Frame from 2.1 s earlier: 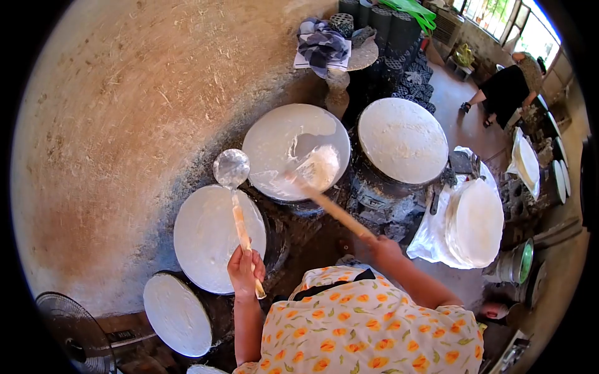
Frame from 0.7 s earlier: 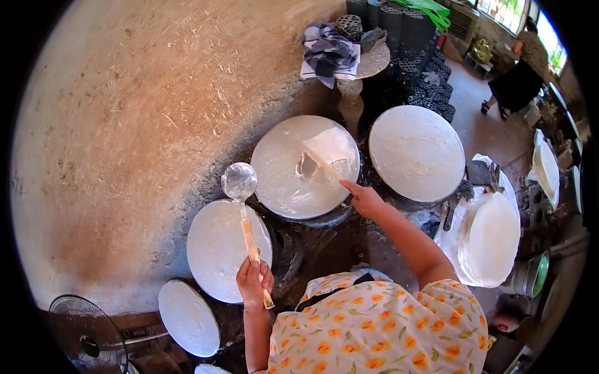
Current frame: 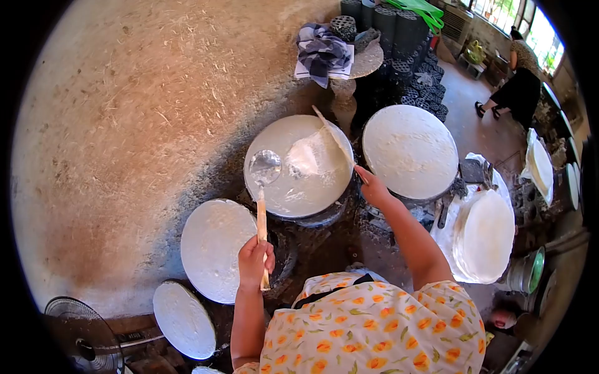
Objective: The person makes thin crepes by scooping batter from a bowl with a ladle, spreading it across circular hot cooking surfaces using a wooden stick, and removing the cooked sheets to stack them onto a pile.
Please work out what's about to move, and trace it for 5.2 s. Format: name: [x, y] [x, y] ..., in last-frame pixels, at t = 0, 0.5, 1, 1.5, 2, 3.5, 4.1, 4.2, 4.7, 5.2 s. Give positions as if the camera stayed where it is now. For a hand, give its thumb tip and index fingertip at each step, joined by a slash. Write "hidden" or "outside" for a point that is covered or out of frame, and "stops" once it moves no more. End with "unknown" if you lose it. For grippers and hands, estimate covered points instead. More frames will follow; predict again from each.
metal ladle with wooden handle: [262, 215] [266, 202] [249, 234] [232, 243] [183, 273] outside outside outside hidden hidden
long flat wooden stick: [341, 148] [350, 175] [288, 186] [310, 215] [338, 213] [238, 254] [235, 243] [238, 244] [262, 303] [368, 252]
left hand: [264, 241]/[268, 250] [268, 215]/[271, 224] [246, 264]/[259, 257] [230, 271]/[243, 263] [188, 303]/[198, 286] outside outside outside [295, 371]/[296, 373] [276, 340]/[277, 341]
right hand: [366, 186]/[356, 168] [378, 222]/[366, 203] [355, 236]/[337, 216] [364, 250]/[347, 234] [369, 233]/[352, 220] [280, 269]/[261, 256] [269, 259]/[265, 248] [275, 258]/[269, 247] [325, 317]/[300, 316] [405, 294]/[398, 279]

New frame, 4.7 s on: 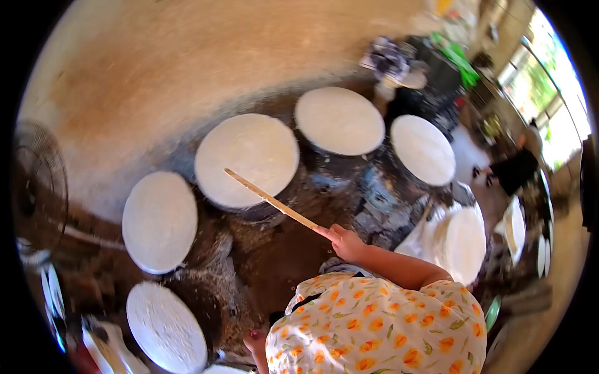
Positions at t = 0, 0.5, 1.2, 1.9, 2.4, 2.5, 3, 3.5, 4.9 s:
long flat wooden stick: [281, 207] [385, 194] [437, 177] [441, 186] [417, 207] [434, 202] [440, 201] [462, 221] [455, 229]
thin round white crepe: [423, 150] [423, 150] [423, 150] [423, 150] [423, 150] [423, 150] [423, 150] [423, 150] [454, 130]
left hand: [249, 329]/[249, 332] [251, 277]/[252, 278] [298, 253]/[298, 253] [287, 241]/[286, 241] [290, 241]/[290, 240] [297, 236]/[297, 235] [336, 237]/[336, 237] [351, 231]/[351, 232] [445, 127]/[446, 125]
right hand: [334, 242]/[317, 227] [403, 247]/[403, 226] [439, 220]/[438, 202] [435, 229]/[438, 211] [419, 257]/[420, 237] [432, 246]/[437, 227] [444, 233]/[444, 221] [459, 249]/[462, 234] [450, 268]/[453, 255]

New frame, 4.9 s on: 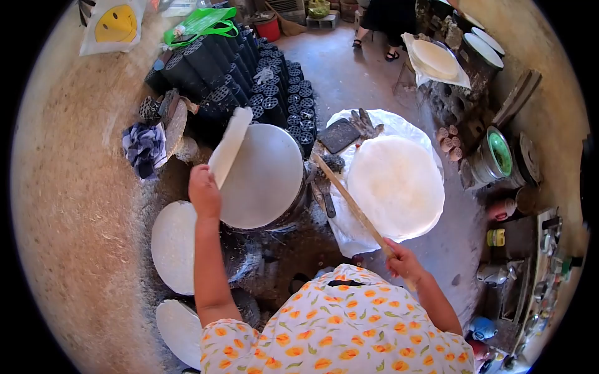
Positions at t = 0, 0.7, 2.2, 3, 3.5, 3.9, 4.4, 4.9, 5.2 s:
long flat wooden stick: [358, 214] [443, 227] [258, 334] outside outside outside outside outside outside
thin round white crepe: [229, 147] [395, 150] [394, 190] stops
left hand: [212, 175]/[210, 174] [350, 151]/[350, 145] [355, 373]/[355, 368] outside outside outside unknown
right hand: [389, 264]/[384, 241] [430, 268]/[441, 249] [318, 321]/[300, 324] outside outside outside outside outside outside

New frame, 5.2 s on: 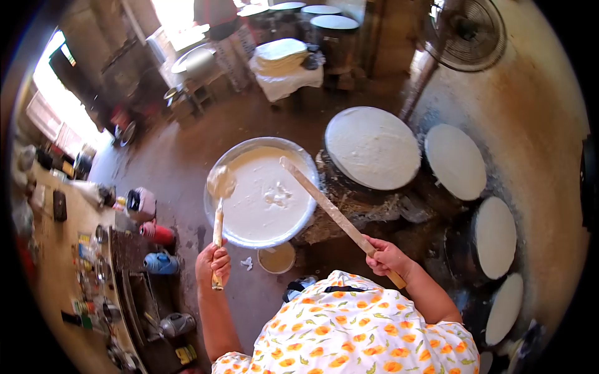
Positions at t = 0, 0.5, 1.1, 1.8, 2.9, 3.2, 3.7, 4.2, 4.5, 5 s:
metal ladle with wooden handle: [218, 226] [263, 232] [244, 218] [242, 234] [296, 149] [475, 201] [523, 352] outside outside hidden
long flat wooden stick: [342, 221] [400, 225] [401, 218] [398, 171] [403, 208] [476, 245] [493, 365] outside stops
left hand: [212, 245]/[224, 239] [249, 245]/[265, 243] [230, 243]/[251, 237] [233, 251]/[246, 247] [281, 172]/[288, 170] [451, 213]/[450, 216] [511, 353]/[509, 354] outside outside outside
right hand: [372, 258]/[360, 238] [412, 280]/[410, 264] [412, 272]/[412, 255] [411, 210]/[405, 199] [403, 273]/[406, 253] [443, 312]/[458, 299] outside outside outside outside

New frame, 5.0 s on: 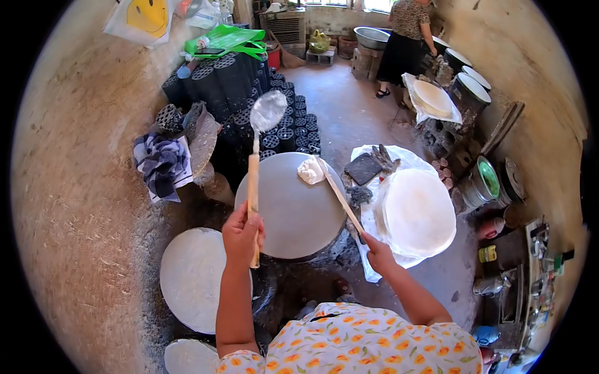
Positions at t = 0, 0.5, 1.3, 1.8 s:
metal ladle with wooden handle: [254, 178] [252, 209] [233, 224] [216, 226]
long flat wooden stick: [343, 202] [330, 192] [317, 193] [289, 222]
left hand: [257, 215]/[256, 199] [257, 239]/[257, 227] [240, 251]/[243, 240] [224, 257]/[229, 245]
right hand: [371, 251]/[364, 233] [357, 243]/[351, 223] [344, 233]/[332, 217] [342, 251]/[324, 239]

